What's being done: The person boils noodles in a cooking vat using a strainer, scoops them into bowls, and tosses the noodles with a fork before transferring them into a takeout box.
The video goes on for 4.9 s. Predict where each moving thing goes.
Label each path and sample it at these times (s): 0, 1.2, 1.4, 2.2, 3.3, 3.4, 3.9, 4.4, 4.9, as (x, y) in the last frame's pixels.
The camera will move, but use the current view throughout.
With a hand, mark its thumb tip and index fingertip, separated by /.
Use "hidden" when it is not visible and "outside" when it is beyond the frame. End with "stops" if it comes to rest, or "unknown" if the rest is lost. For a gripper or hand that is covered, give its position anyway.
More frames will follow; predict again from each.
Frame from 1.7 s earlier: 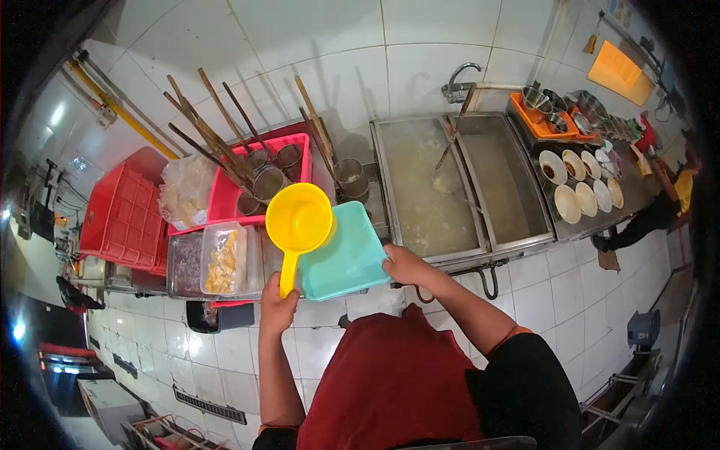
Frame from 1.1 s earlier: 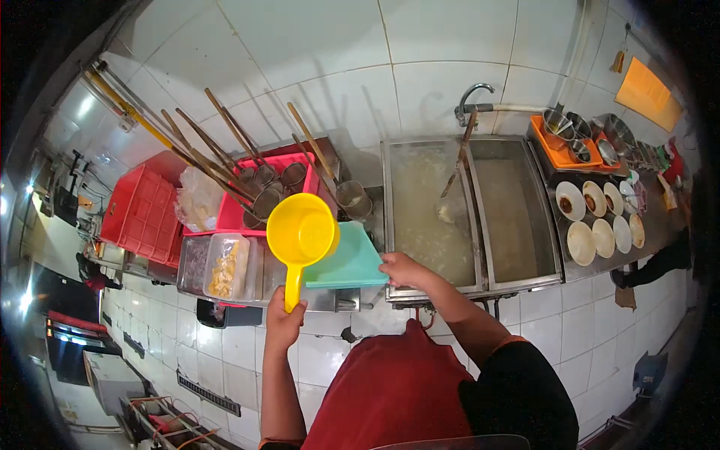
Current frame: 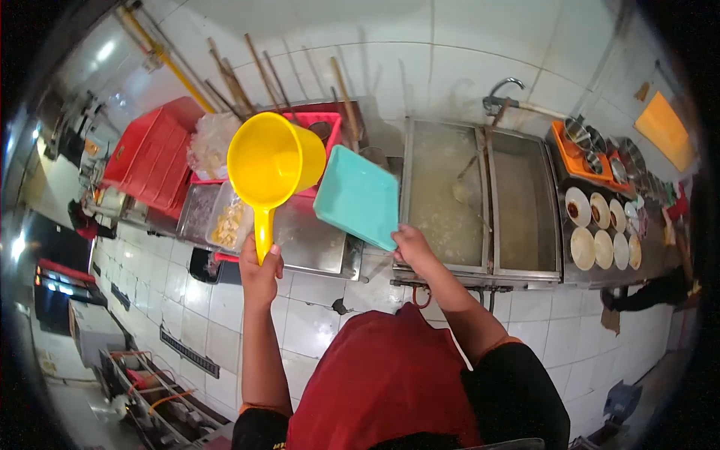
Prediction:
yellow plastic water dipper: hidden (276, 227) (277, 227) (297, 226) stops
teal plastic tray: (359, 197) (302, 240) stops
right hand: (391, 233)/(388, 237) (417, 369)/(424, 372) (445, 391)/(447, 392) (480, 428)/(473, 422) (568, 412)/(565, 412) (586, 404)/(583, 404) (635, 358)/(634, 355) (644, 339)/(640, 344) (646, 314)/(644, 318)

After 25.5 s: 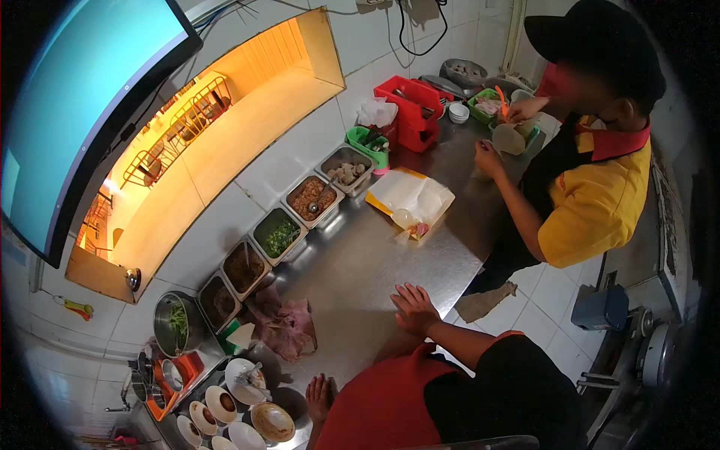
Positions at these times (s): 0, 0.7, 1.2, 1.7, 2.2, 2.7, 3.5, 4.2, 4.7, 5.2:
right hand: (400, 313)/(396, 294) (399, 312)/(395, 293) (397, 311)/(391, 295) (394, 314)/(388, 298) (392, 314)/(385, 297) (389, 316)/(387, 298) outside outside outside outside

